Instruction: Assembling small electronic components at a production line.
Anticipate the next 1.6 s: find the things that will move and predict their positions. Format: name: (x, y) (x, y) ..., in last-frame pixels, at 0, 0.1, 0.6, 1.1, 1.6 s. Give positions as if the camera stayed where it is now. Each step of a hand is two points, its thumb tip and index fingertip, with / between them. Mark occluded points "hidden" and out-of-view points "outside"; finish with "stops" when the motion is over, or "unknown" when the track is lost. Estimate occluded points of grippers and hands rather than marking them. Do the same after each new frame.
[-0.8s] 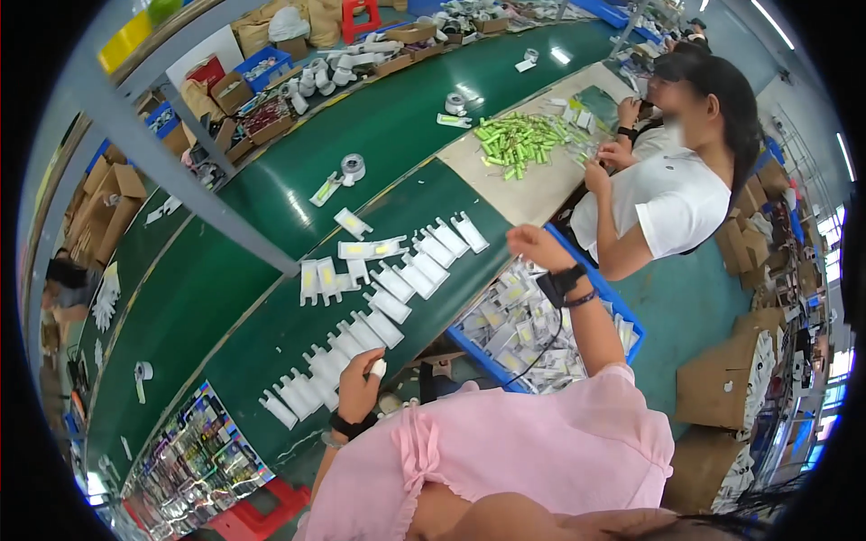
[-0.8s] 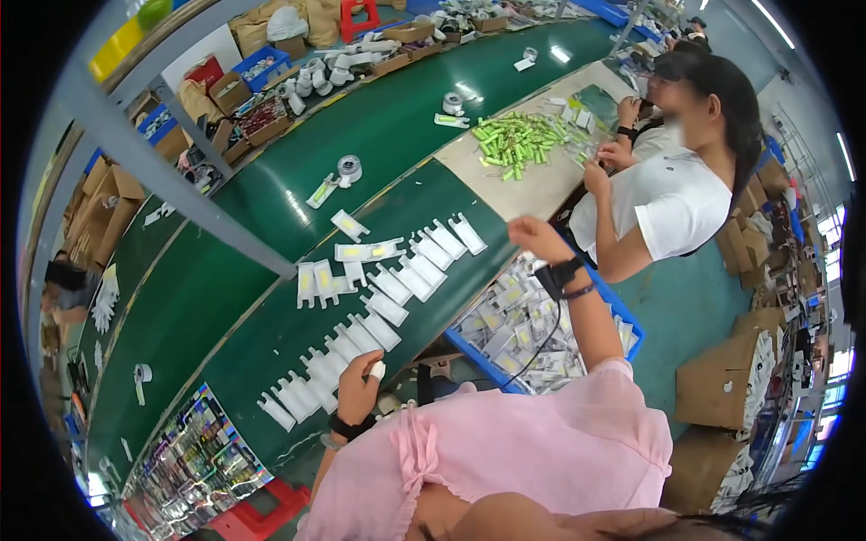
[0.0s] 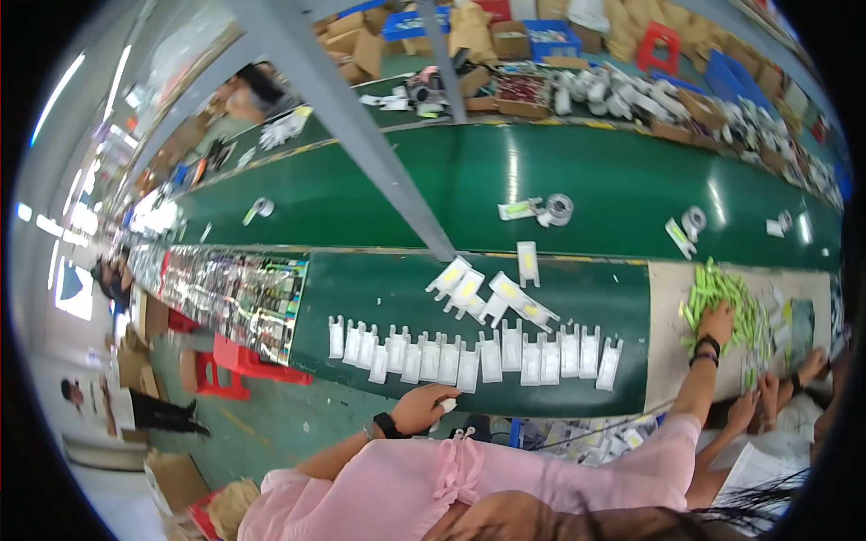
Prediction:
bunch of green batteries: (719, 300) (718, 302) (730, 303) (750, 307) (395, 314)
small white component: (448, 404) (453, 401) (457, 399) (459, 405) (387, 343)
left hand: (450, 404)/(456, 393) (455, 403)/(461, 392) (453, 400)/(466, 387) (456, 404)/(467, 391) (377, 350)/(393, 323)
right hand: (709, 307)/(724, 300) (715, 311)/(728, 305) (739, 304)/(744, 302) (772, 289)/(773, 279) (499, 251)/(496, 235)

